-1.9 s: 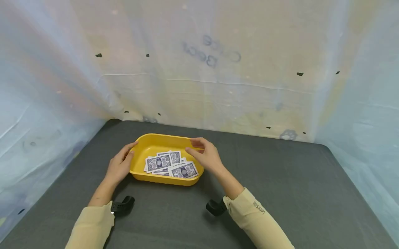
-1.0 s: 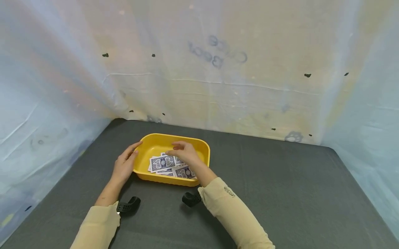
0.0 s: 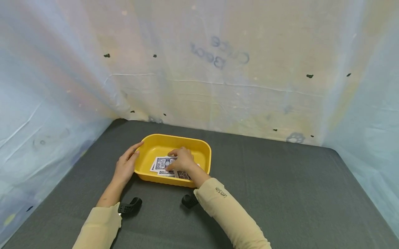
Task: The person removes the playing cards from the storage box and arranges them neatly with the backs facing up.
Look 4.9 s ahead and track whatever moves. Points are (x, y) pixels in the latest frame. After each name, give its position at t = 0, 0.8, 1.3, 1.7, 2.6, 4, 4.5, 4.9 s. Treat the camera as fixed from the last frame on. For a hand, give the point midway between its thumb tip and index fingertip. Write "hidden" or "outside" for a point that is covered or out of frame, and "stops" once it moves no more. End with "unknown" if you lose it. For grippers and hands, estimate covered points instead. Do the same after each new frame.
blue-backed playing card: (166, 164) (171, 155) (176, 150) (181, 148) (206, 138) (224, 146) stops
right hand: (163, 162) (172, 154) (178, 146) (183, 144) (209, 135) (226, 143) stops

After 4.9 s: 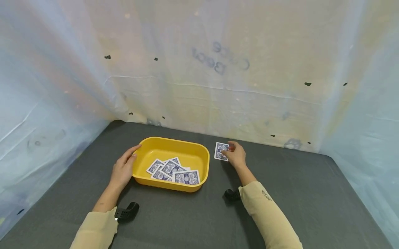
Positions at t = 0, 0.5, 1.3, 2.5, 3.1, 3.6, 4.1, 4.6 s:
blue-backed playing card: (173, 169) (173, 169) (173, 169) (173, 169) (174, 170) (173, 170) (174, 164) (176, 154)
right hand: (223, 147) (215, 143) (193, 144) (171, 163) (171, 168) (173, 169) (175, 161) (180, 150)

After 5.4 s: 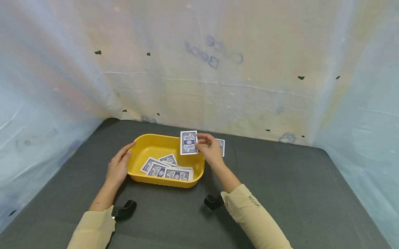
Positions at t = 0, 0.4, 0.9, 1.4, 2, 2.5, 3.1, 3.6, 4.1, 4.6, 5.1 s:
blue-backed playing card: (189, 142) (202, 141) (219, 143) (233, 146) (238, 149) stops
right hand: (193, 140) (206, 139) (224, 141) (237, 145) (242, 148) (241, 151) (238, 150) (237, 150) (233, 146) (220, 142) (203, 142)

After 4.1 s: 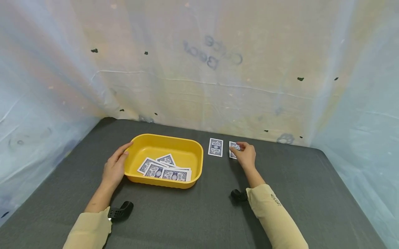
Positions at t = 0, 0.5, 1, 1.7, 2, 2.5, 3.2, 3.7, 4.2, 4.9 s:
blue-backed playing card: (175, 175) (175, 175) (175, 175) (175, 175) (175, 175) (175, 175) (175, 175) (175, 173) (173, 166) (173, 157)
right hand: (232, 147) (218, 143) (202, 142) (181, 147) (172, 153) (163, 163) (168, 173) (168, 172) (170, 160) (174, 149)

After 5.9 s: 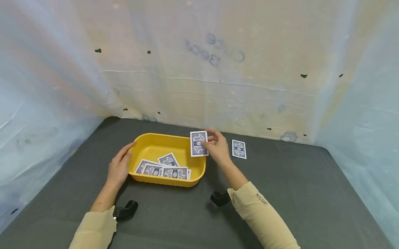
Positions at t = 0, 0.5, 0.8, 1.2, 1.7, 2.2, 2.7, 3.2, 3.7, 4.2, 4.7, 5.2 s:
blue-backed playing card: (199, 144) (214, 144) (222, 145) (235, 146) (244, 149) (256, 148) (258, 151) stops
right hand: (201, 136) (216, 137) (225, 138) (238, 140) (248, 143) (259, 143) (261, 147) (261, 149) (260, 149) (254, 141) (240, 135) (225, 133)

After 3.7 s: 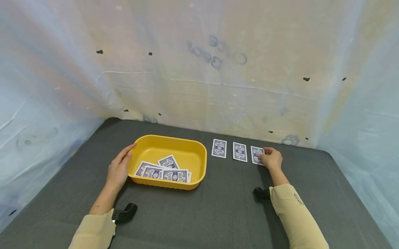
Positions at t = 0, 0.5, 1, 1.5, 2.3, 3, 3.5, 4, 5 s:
right hand: (261, 152) (255, 144) (241, 138) (226, 135) (194, 141) (170, 151) (163, 165) (167, 175) (171, 166)

